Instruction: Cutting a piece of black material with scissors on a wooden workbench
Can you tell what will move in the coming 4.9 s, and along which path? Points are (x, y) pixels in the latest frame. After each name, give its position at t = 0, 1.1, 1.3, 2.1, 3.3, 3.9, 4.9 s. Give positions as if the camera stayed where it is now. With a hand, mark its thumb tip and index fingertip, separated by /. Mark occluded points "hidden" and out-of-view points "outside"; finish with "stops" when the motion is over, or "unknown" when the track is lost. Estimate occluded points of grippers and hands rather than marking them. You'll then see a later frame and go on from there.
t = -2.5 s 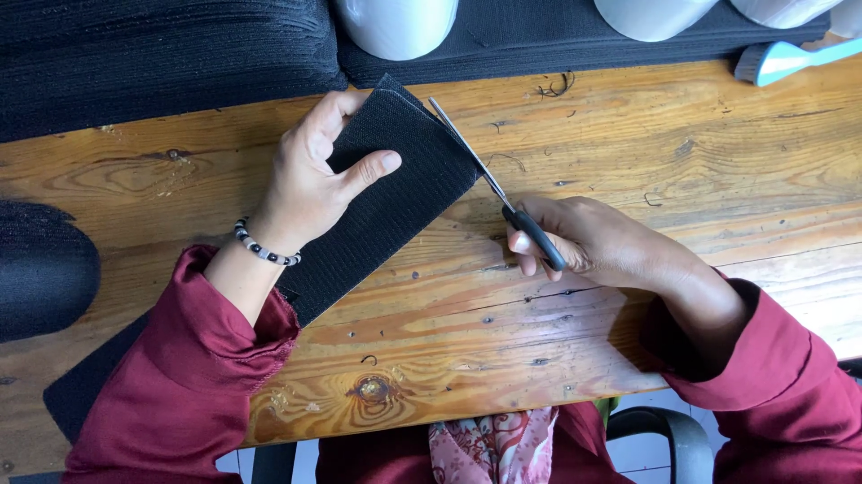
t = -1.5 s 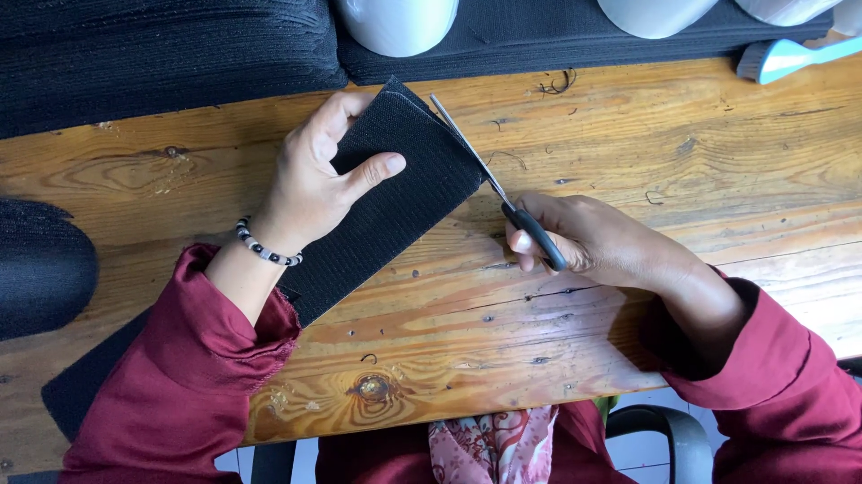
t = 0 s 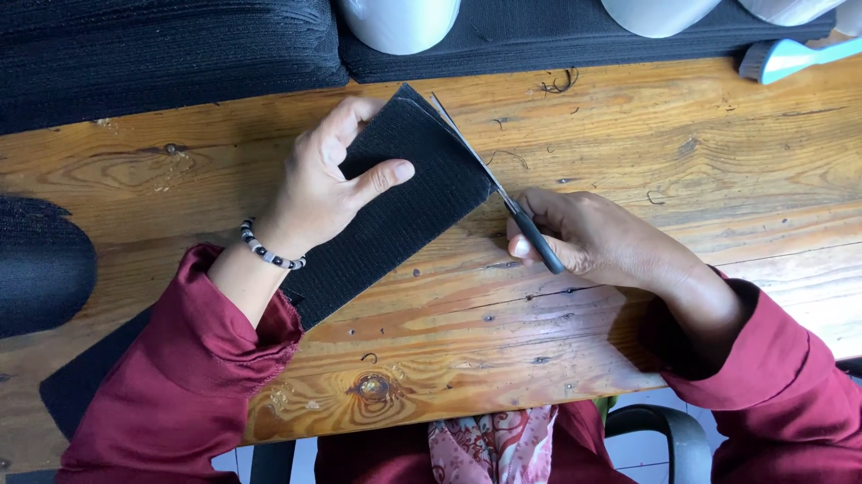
left hand: (409, 164)/(393, 121) (414, 169)/(401, 127) (413, 170)/(400, 124) (416, 172)/(405, 126) (423, 179)/(411, 132) stops

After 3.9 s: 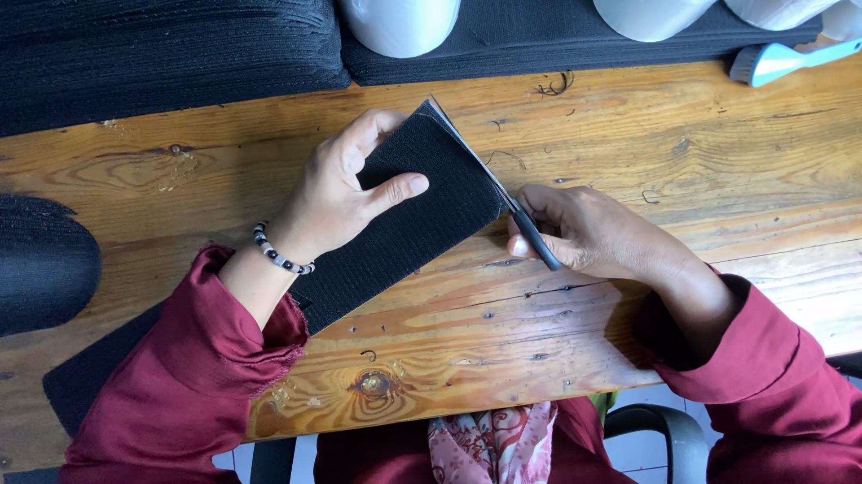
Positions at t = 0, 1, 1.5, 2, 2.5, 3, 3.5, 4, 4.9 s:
left hand: (425, 178)/(414, 136) (426, 178)/(415, 135) (431, 186)/(426, 135) (431, 185)/(426, 132) (432, 185)/(428, 135) (435, 190)/(429, 135) (434, 187)/(429, 140) (434, 190)/(411, 153) (424, 176)/(433, 164)

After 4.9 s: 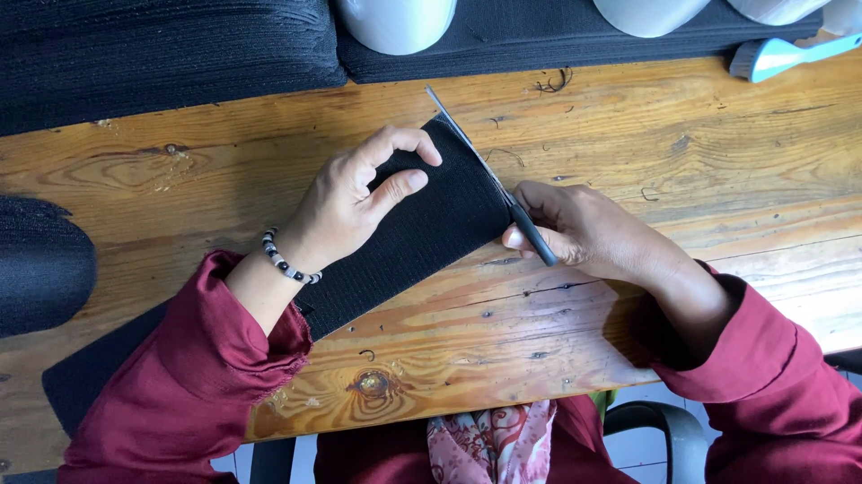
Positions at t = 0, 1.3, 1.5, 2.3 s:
left hand: (422, 174)/(431, 162) (425, 163)/(443, 156) (420, 161)/(444, 143) (424, 163)/(443, 145)

